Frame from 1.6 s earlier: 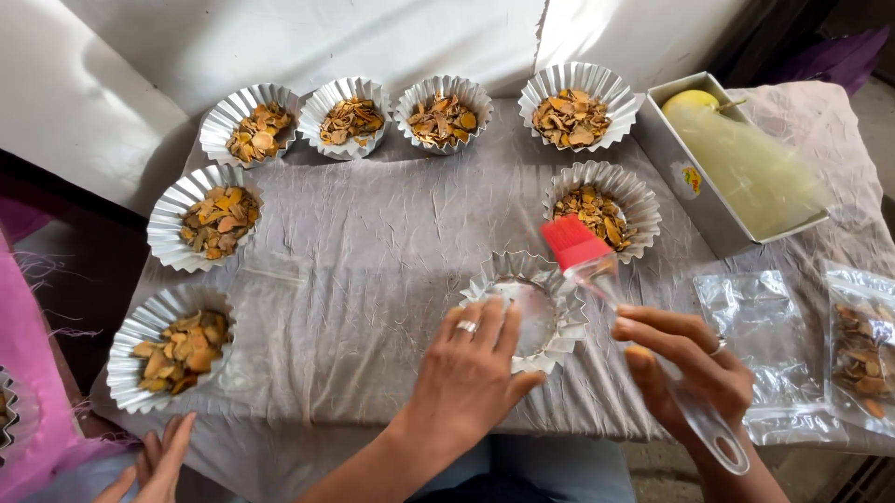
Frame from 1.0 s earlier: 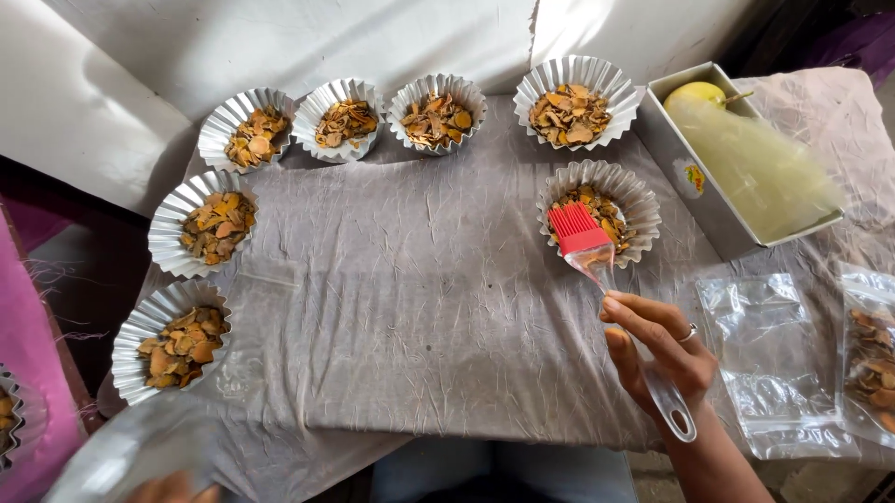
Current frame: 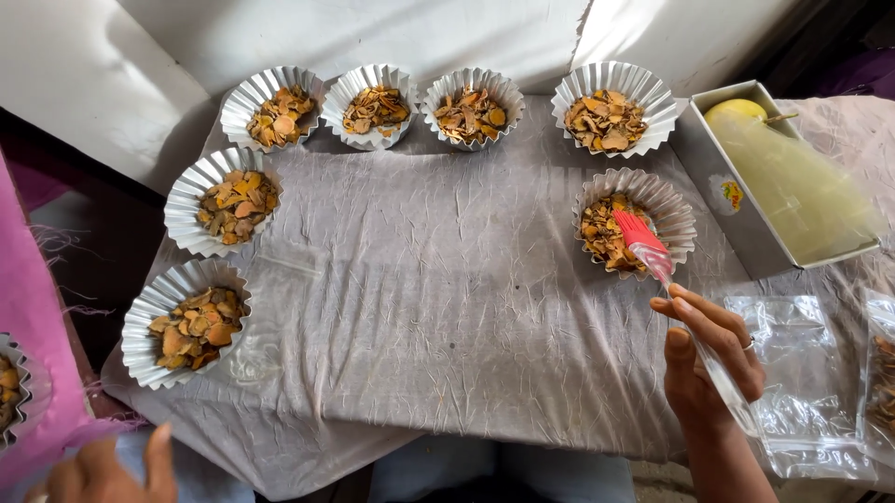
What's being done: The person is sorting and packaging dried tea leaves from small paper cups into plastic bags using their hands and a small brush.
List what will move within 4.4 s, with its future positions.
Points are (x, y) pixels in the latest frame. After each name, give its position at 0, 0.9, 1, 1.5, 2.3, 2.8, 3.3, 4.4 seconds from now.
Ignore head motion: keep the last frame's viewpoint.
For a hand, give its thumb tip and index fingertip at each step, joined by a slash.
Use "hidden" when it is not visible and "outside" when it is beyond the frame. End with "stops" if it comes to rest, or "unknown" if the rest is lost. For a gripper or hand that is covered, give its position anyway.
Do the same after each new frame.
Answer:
red silicone brush with clear handle: (678, 307) (669, 310) (667, 311) (684, 329) (743, 357) (672, 345) (507, 361) (350, 174)
fluted metal cup of dried slices: (187, 323) (359, 204) (365, 197) stops
fluted metal cup of dried slices: (633, 224) (633, 224) (633, 224) (633, 224) (635, 222) (481, 209) stops
clear plastic zip bag: (273, 321) (273, 321) (273, 321) (389, 369) (716, 392) stops
right hand: (677, 334)/(676, 309) (661, 333)/(658, 310) (657, 332)/(657, 310) (683, 361)/(685, 332) (746, 407)/(748, 367) (665, 397)/(665, 361) (497, 426)/(486, 398) (799, 303)/(823, 298)

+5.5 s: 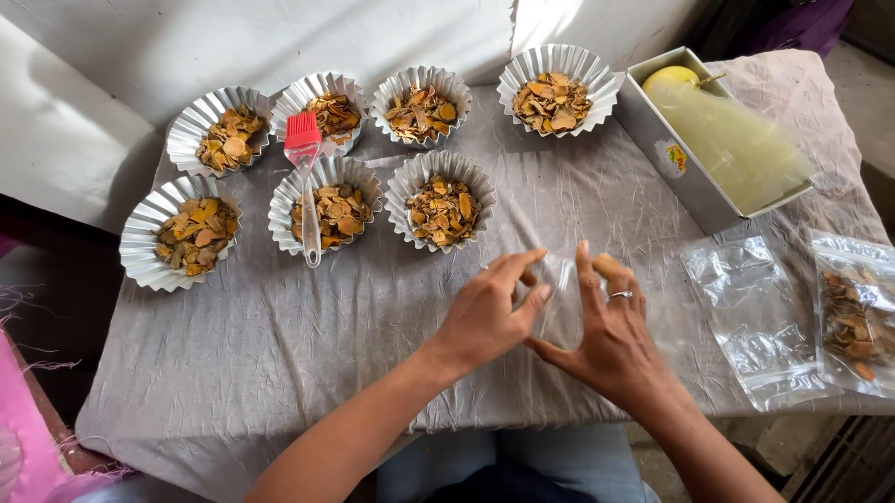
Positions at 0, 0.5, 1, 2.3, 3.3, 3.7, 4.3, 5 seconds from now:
clear plastic zip bag: (566, 296) (545, 253) (575, 219) (556, 194) (551, 192) (542, 194) (543, 193) (550, 188)
left hand: (548, 292)/(546, 251) (525, 269)/(540, 241) (455, 216)/(454, 194) (482, 211)/(479, 191) (521, 182)/(527, 165) (493, 239)/(486, 193) (491, 211)/(484, 189) (487, 169)/(490, 163)
right hand: (531, 344)/(585, 245) (495, 303)/(513, 205) (544, 249)/(586, 170) (526, 231)/(549, 141) (519, 231)/(549, 141) (517, 234)/(541, 145) (520, 234)/(541, 147) (519, 227)/(547, 140)

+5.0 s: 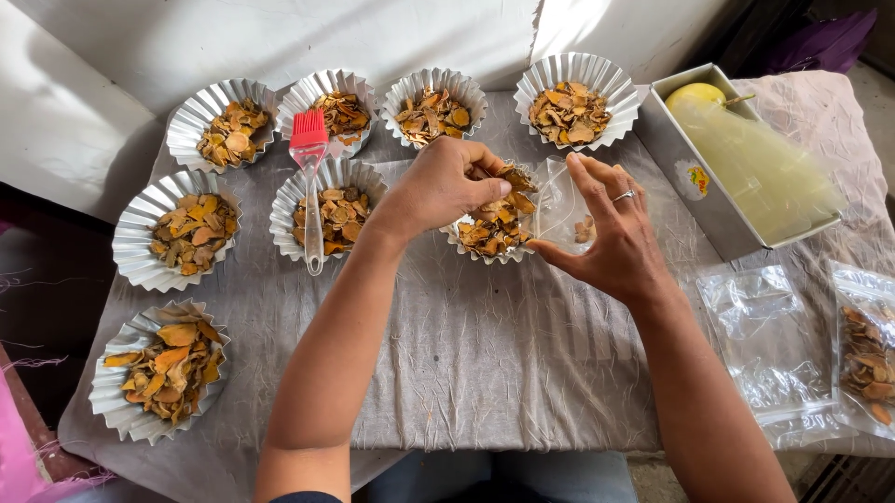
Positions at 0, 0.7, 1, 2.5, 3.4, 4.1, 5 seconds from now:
clear plastic zip bag: (566, 207) (559, 212) (576, 202) (569, 203) (546, 208) (578, 197) (548, 210)
left hand: (502, 185)/(505, 178) (543, 177)/(551, 179) (578, 219)/(551, 204) (504, 207)/(503, 192) (520, 174)/(512, 163) (506, 201)/(512, 182) (487, 220)/(494, 214)
right hand: (531, 245)/(568, 159) (524, 246)/(567, 158) (535, 241)/(598, 147) (537, 244)/(581, 153) (513, 247)/(561, 156) (542, 233)/(613, 146) (529, 249)/(570, 161)

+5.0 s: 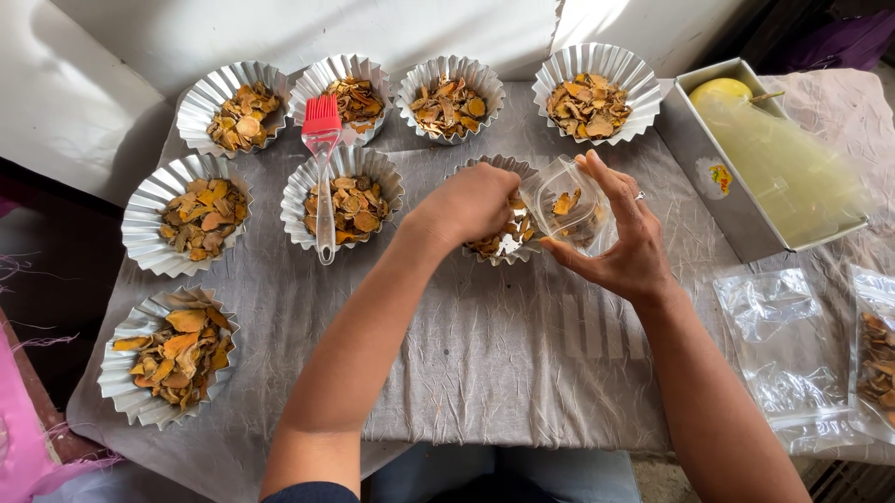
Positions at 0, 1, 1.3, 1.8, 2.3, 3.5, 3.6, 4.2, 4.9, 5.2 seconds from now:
clear plastic zip bag: (566, 204) (560, 203) (563, 195) (560, 212) (560, 213) (577, 198) (573, 199) (592, 214) (626, 146) (614, 148)
left hand: (500, 213)/(507, 206) (525, 178)/(557, 163) (500, 191)/(518, 175) (481, 236)/(485, 222) (493, 182)/(489, 185) (559, 216)/(553, 204) (557, 226)/(549, 214) (478, 221)/(459, 200) (538, 228)/(509, 243) (539, 245)/(519, 229)
right hand: (544, 243)/(592, 154) (522, 240)/(592, 145) (530, 233)/(602, 140) (521, 247)/(569, 154) (526, 242)/(567, 159) (530, 235)/(657, 121) (527, 242)/(635, 124) (556, 240)/(636, 187) (663, 114)/(689, 134) (653, 115)/(682, 171)

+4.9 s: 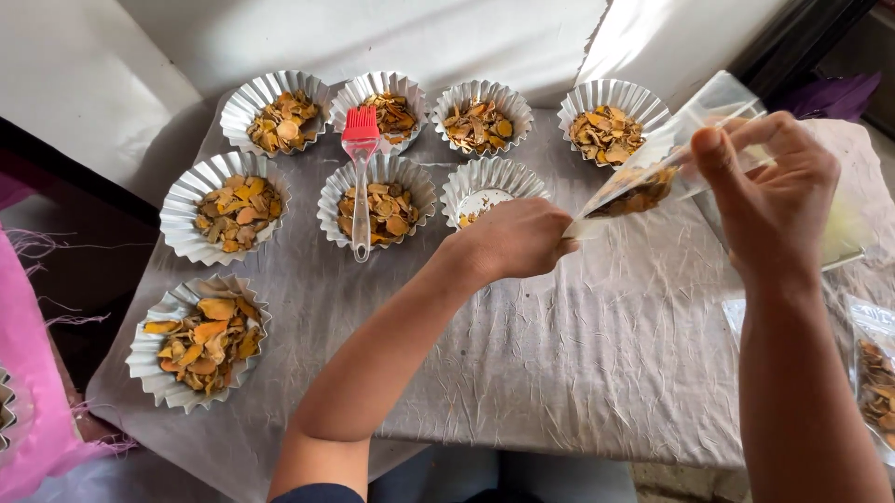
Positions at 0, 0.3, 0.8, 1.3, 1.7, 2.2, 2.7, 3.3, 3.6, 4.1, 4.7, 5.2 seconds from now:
fluted metal cup of dried slices: (494, 203) (494, 203) (494, 203) (494, 203) (494, 203) (494, 203) (494, 203) (494, 203) (494, 203) (494, 203) (512, 228) (517, 239)
clear plastic zip bag: (660, 168) (648, 169) (590, 217) (537, 251) (499, 192) (498, 199) (500, 204) (501, 198) (571, 221) (589, 223) (598, 202) (592, 210)
left hand: (568, 241)/(540, 253) (569, 256)/(548, 241) (580, 296)/(597, 169) (589, 273)/(601, 190) (560, 220)/(516, 115) (563, 228)/(502, 137) (561, 228)/(503, 141) (556, 219)/(487, 131) (601, 289)/(567, 149) (572, 247)/(590, 170) (539, 277)/(537, 264) (519, 257)/(517, 233)
right hand: (703, 138)/(721, 159) (692, 139)/(714, 191) (615, 200)/(616, 206) (571, 223)/(559, 230) (559, 249)/(543, 235) (550, 261)/(533, 254) (553, 253)/(550, 264) (579, 243)/(589, 227) (547, 295)/(570, 204) (557, 261)/(593, 182) (568, 255)/(612, 153) (563, 255)/(596, 161)

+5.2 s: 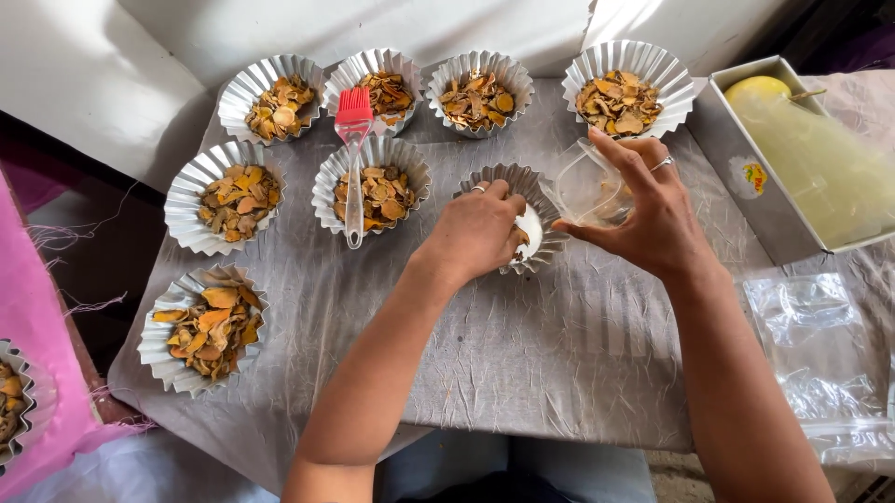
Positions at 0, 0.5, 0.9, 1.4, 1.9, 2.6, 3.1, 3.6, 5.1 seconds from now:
clear plastic zip bag: (590, 187) (578, 197) (585, 194) (572, 201) (580, 188) (577, 196) (572, 198) (573, 200) (585, 185)
left hand: (519, 239)/(517, 213) (493, 232)/(510, 220) (517, 194)/(516, 187) (552, 192)/(555, 168) (476, 222)/(496, 212) (513, 221)/(516, 217) (488, 227)/(510, 192) (503, 222)/(505, 217) (533, 163)/(542, 162)
right hand: (560, 236)/(593, 134) (548, 248)/(575, 145) (552, 246)/(583, 145) (534, 250)/(565, 148) (545, 242)/(584, 137) (542, 249)/(576, 142) (538, 251)/(569, 146) (540, 252)/(568, 148) (545, 234)/(596, 135)

